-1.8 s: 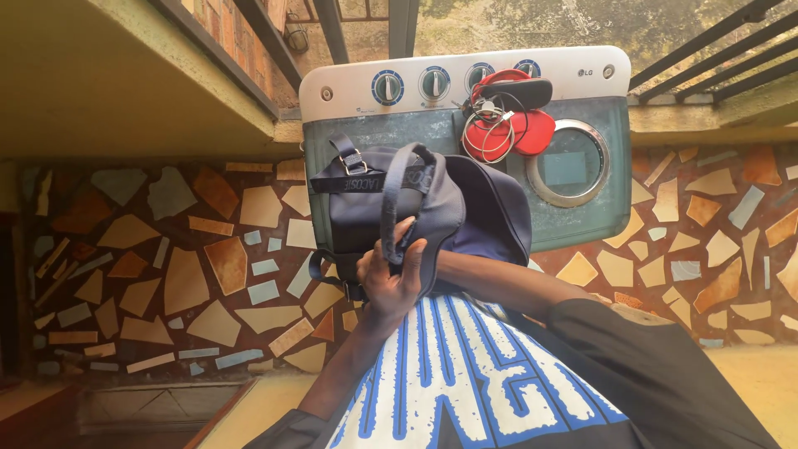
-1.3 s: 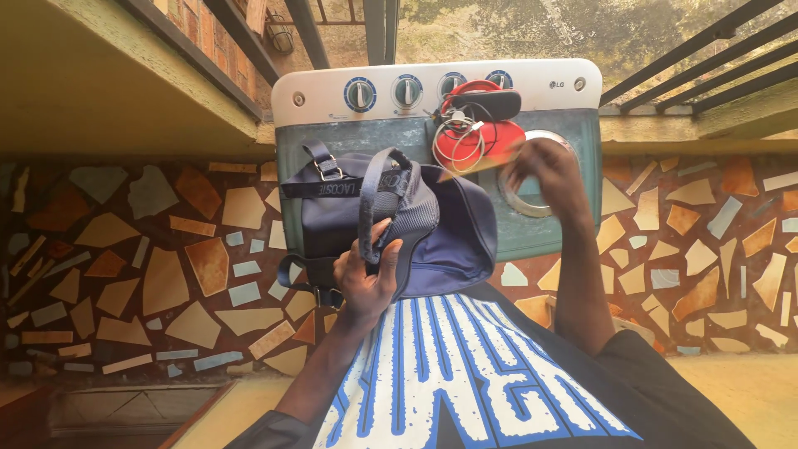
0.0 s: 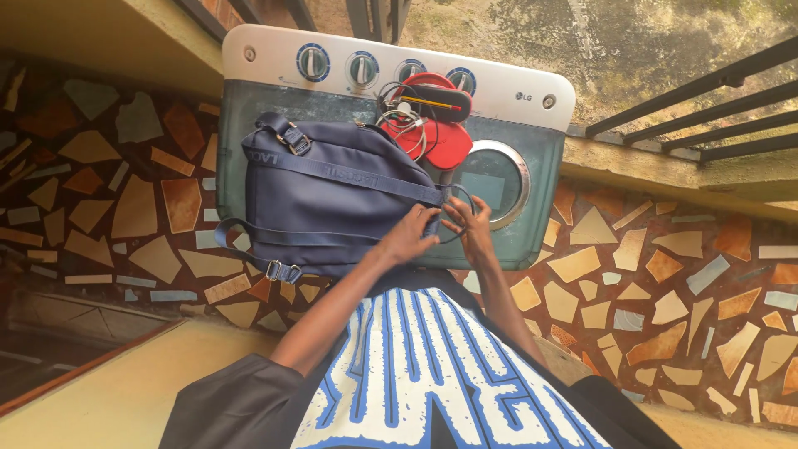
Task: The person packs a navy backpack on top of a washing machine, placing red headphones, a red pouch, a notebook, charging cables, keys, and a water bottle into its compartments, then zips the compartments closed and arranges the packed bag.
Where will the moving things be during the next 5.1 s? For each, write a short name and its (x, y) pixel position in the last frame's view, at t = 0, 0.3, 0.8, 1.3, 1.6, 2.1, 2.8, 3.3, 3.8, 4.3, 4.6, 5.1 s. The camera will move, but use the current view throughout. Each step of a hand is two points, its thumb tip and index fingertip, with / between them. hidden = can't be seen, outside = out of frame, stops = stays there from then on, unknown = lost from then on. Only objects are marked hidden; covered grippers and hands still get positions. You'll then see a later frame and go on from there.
navy backpack: (339, 200) (358, 207) (393, 214) (402, 245) (396, 273) (284, 262) (319, 165) (309, 169) (326, 164) (327, 167) (323, 169) (310, 178)
bundle of charging cables: (403, 121) (403, 121) (403, 121) (403, 121) (403, 121) (403, 121) (403, 121) (403, 121) (429, 120) (481, 112) (387, 142) hidden
yellow pencil: (430, 102) (430, 102) (430, 102) (430, 102) (430, 102) (430, 102) (430, 102) (430, 102) (430, 100) (440, 71) (329, 111) hidden
left hand: (433, 238)/(433, 212) (349, 175)/(355, 165) (325, 117)/(309, 69) (366, 153)/(368, 133) (369, 225)/(382, 206) (208, 154)/(224, 120) (386, 180)/(388, 156) (393, 204)/(368, 175) (377, 185)/(371, 174) (338, 156)/(336, 163) (321, 152)/(319, 164) (327, 177)/(324, 171)
right hand: (459, 208)/(470, 202) (433, 223)/(435, 210) (403, 303)/(407, 289) (422, 361)/(394, 325) (469, 256)/(478, 201) (409, 186)/(419, 135) (440, 208)/(438, 198) (409, 130)/(426, 100) (453, 116)/(458, 109) (532, 104)/(525, 94) (442, 128)/(431, 125) (344, 182)/(345, 171)

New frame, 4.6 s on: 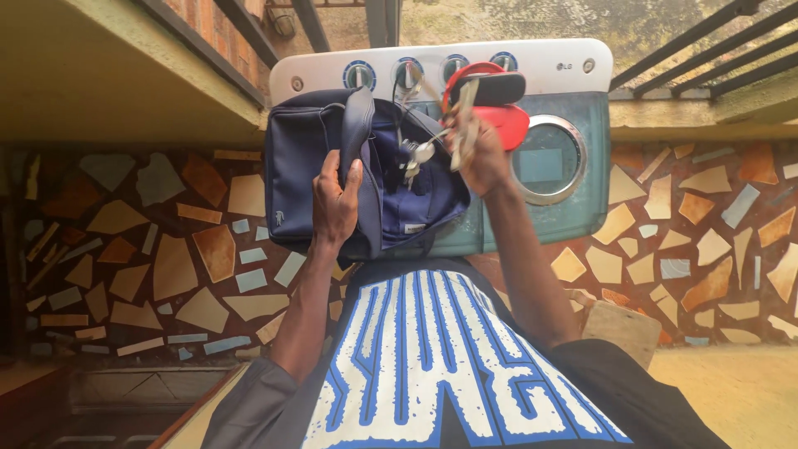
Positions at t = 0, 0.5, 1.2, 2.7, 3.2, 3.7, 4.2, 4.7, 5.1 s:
navy backpack: (362, 175) (354, 184) (375, 175) (381, 180) (382, 182) (403, 172) (405, 179) (390, 173) (386, 172)
red headphones in cover: (493, 118) (493, 118) (493, 118) (493, 118) (481, 112) (563, 101) (706, 120) hidden hidden
left hand: (358, 159)/(356, 170) (371, 179)/(365, 175) (436, 183)/(425, 176) (424, 184)/(411, 175) (431, 192)/(420, 185) (407, 170)/(400, 176) (421, 171)/(408, 170) (449, 183)/(431, 174) (452, 179)/(435, 165)
right hand: (466, 113)/(454, 112) (372, 187)/(371, 177) (492, 93)/(524, 69) (434, 180)/(428, 177) (484, 129)/(504, 120) (521, 125)/(530, 113) (540, 195)/(553, 175) (404, 195)/(403, 191) (423, 193)/(415, 192)

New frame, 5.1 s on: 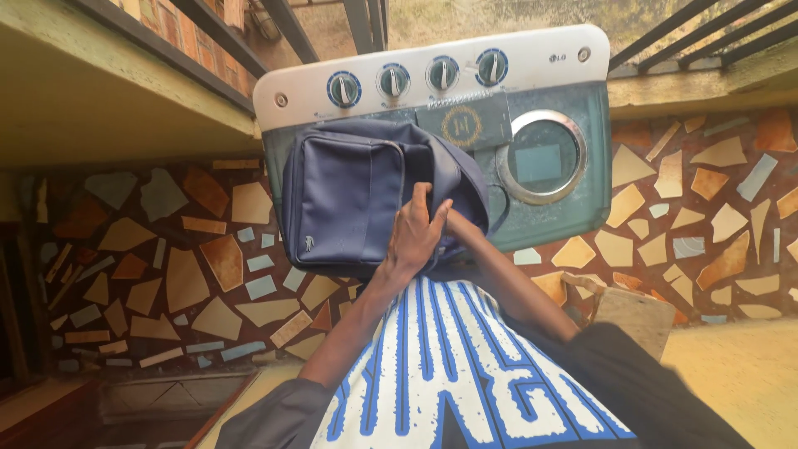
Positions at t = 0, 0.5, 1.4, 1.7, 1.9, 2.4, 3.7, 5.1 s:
navy backpack: (380, 197) (372, 191) (366, 200) (360, 203) (360, 209) (378, 194) (417, 221) (415, 226)
dark spiral notebook: (464, 122) (452, 120) (439, 195) hidden hidden hidden hidden hidden
left hand: (448, 200)/(429, 186) (459, 209)/(443, 198) (414, 201)/(400, 194) (436, 209)/(421, 200) (449, 227)/(438, 208) (421, 271)/(417, 221) (338, 226)/(330, 215) (313, 237)/(303, 224)
right hand: (421, 205)/(414, 204) (448, 132)/(500, 91) (436, 197)/(450, 186) (419, 196)/(416, 183) (428, 196)/(423, 186) (469, 176)/(479, 163) (510, 191)/(514, 176) (507, 168)/(512, 196)

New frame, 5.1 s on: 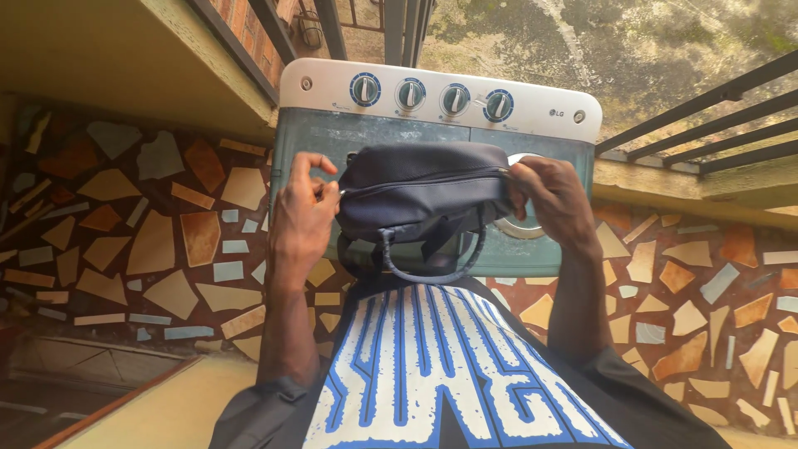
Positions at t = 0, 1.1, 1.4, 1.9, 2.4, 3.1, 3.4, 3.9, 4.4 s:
navy backpack: (424, 200) (423, 225) (409, 170) (443, 162) (453, 160) (454, 165) (452, 167) (456, 162) (466, 119)
left hand: (330, 186)/(324, 172) (395, 178)/(386, 172) (408, 130)/(392, 127) (513, 177)/(500, 181) (412, 124)/(359, 99) (412, 138)/(365, 124) (421, 141)/(423, 108) (374, 120)/(372, 122) (367, 164)/(380, 154)
right hand: (516, 167)/(513, 195) (525, 218)/(523, 203) (513, 196)/(474, 178) (532, 175)/(522, 175) (527, 147)/(540, 151) (531, 136)/(540, 142) (523, 148)/(546, 139) (533, 176)/(543, 185) (529, 115)/(531, 106)

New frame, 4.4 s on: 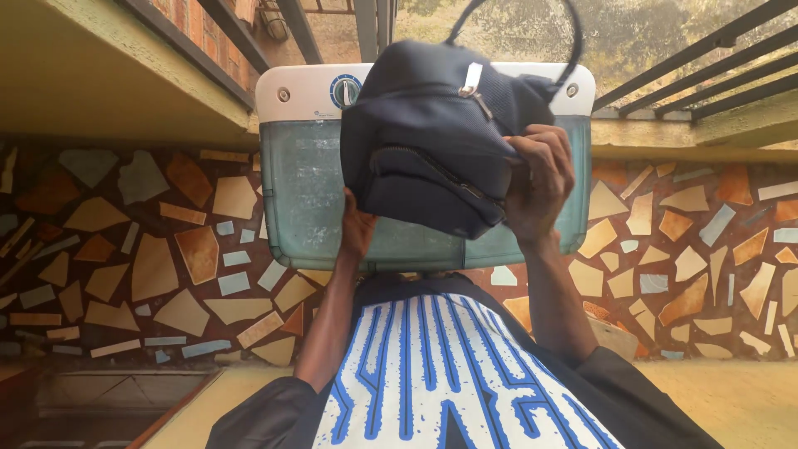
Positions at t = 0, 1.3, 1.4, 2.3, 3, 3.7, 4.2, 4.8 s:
navy backpack: (443, 140) (415, 197) (420, 200) (411, 196) (421, 182) (412, 162) (420, 177) (428, 206)
left hand: (347, 191)/(359, 175) (423, 200)/(412, 184) (426, 205)/(416, 190) (403, 173)/(407, 167) (340, 150)/(339, 139) (305, 136)/(286, 129) (331, 193)/(308, 148) (396, 256)/(426, 233)
right hand: (509, 146)/(511, 140) (472, 224)/(462, 210) (450, 248)/(446, 215) (437, 178)/(439, 168) (514, 148)/(511, 153) (532, 136)/(521, 137) (546, 161)/(538, 165) (534, 181)/(520, 179)

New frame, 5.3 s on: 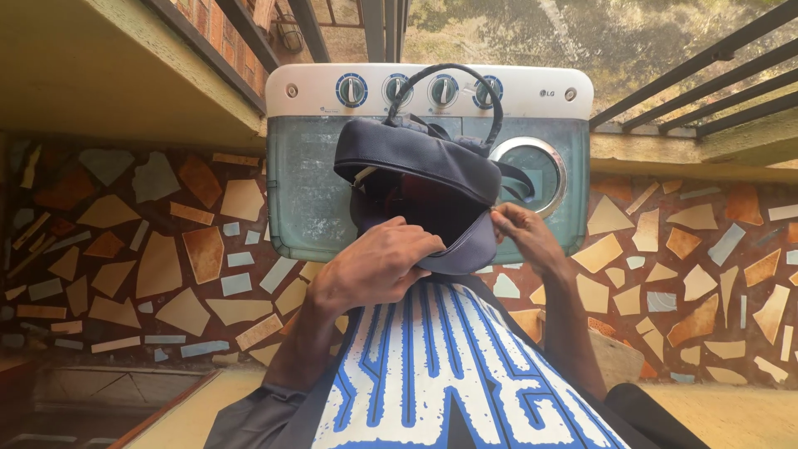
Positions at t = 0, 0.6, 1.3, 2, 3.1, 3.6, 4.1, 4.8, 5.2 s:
navy backpack: (421, 193) (430, 210) (453, 215) (477, 215) (477, 209) (455, 205) (462, 233) (475, 198) (483, 193)
red headphones in cover: hidden hidden hidden hidden hidden hidden (439, 243) (663, 130) (612, 127)
dark spiral notebook: hidden hidden hidden (655, 113) (564, 139) stops
left hand: (426, 268)/(442, 250) (426, 310)/(445, 296) (411, 181)/(437, 134) (432, 165)/(464, 137) (462, 262)/(459, 252) (453, 277)/(460, 267) (442, 200)/(447, 160) (456, 166)/(447, 145) (459, 166)/(449, 144)
right hand: (491, 213)/(488, 223) (437, 222)/(432, 204) (429, 213)/(422, 195) (669, 167)/(673, 153) (495, 213)/(483, 194) (466, 184)/(458, 161) (462, 231)/(438, 211) (722, 174)/(701, 136) (612, 160)/(617, 145)

